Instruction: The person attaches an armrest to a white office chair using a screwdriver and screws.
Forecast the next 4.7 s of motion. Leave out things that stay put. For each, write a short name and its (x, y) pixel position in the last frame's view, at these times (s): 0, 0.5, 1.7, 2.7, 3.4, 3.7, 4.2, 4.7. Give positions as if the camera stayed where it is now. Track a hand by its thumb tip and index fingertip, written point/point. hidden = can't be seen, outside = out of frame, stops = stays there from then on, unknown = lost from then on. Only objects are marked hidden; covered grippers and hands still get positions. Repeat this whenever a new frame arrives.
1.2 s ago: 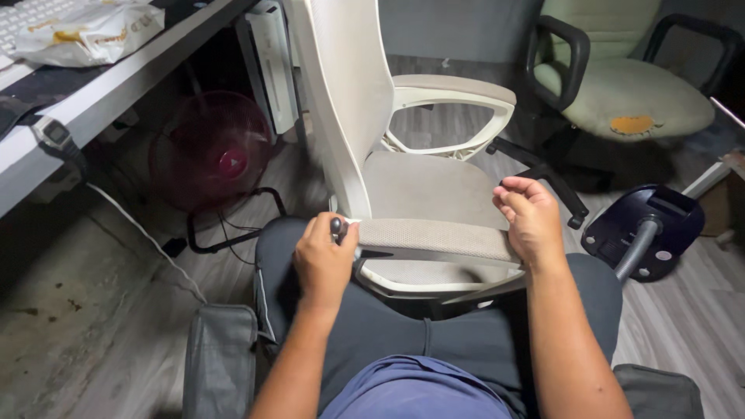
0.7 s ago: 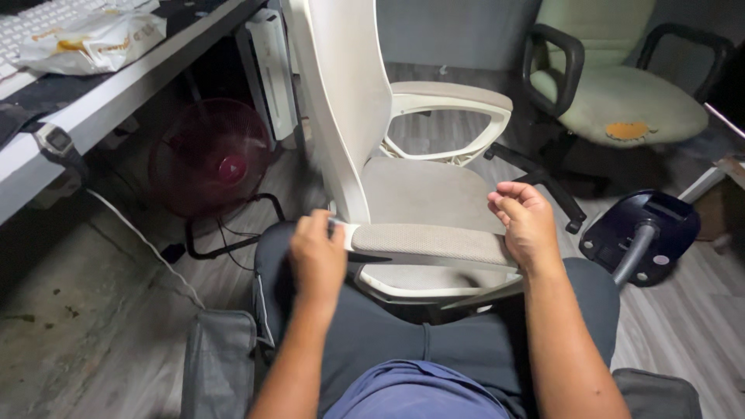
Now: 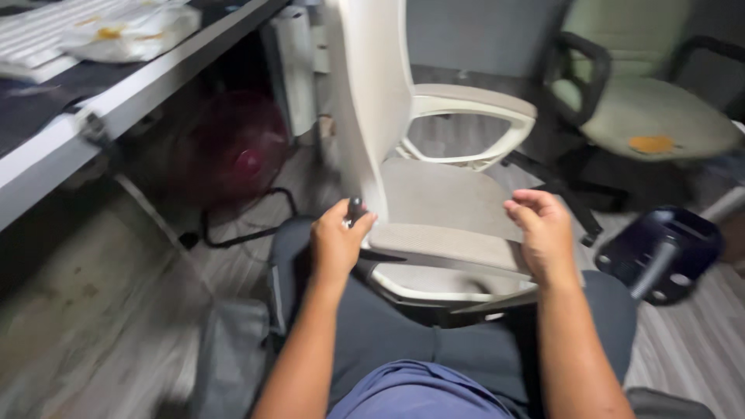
black-handled screwdriver: (354, 212) (354, 217) (377, 217) (419, 209) (380, 212) (376, 216) (396, 217) (454, 221)
left hand: (373, 216)/(361, 210) (370, 219)/(356, 211) (381, 220)/(382, 213) (413, 250)/(405, 218) (354, 216)/(352, 206) (342, 229)/(351, 210) (357, 229)/(371, 223) (368, 235)/(384, 227)
right hand: (515, 206)/(518, 196) (513, 205)/(514, 195) (515, 207)/(517, 197) (411, 223)/(407, 204) (376, 228)/(380, 221) (368, 234)/(369, 231) (383, 232)/(391, 232) (443, 224)/(453, 222)

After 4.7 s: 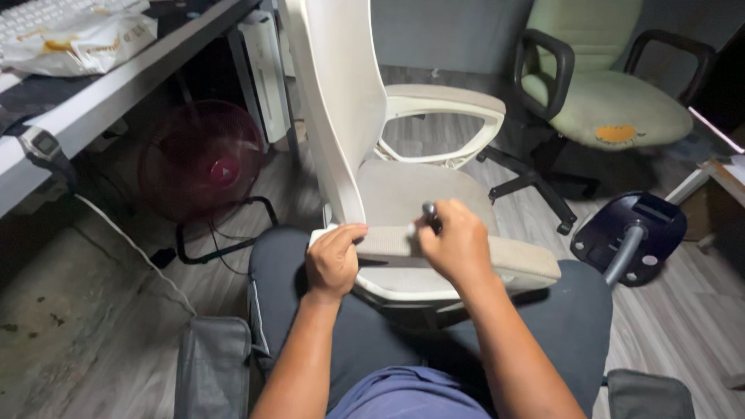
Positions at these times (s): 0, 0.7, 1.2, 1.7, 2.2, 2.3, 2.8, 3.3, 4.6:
black-handled screwdriver: (432, 218) (402, 262) (517, 251) (385, 206) (445, 204) (495, 209) (397, 203) (514, 255) (500, 293)
left hand: (346, 237)/(362, 228) (361, 245)/(372, 240) (373, 248)/(384, 244) (369, 245)/(376, 234) (369, 240)/(372, 227) (370, 241)/(374, 225) (372, 240)/(376, 228) (379, 238)/(384, 225) (506, 237)/(525, 231)
right hand: (421, 221)/(431, 218) (398, 256)/(405, 251) (509, 250)/(522, 257) (377, 218)/(392, 210) (434, 223)/(448, 226) (475, 225)/(495, 214) (380, 214)/(400, 211) (501, 257)/(514, 259) (493, 283)/(511, 282)

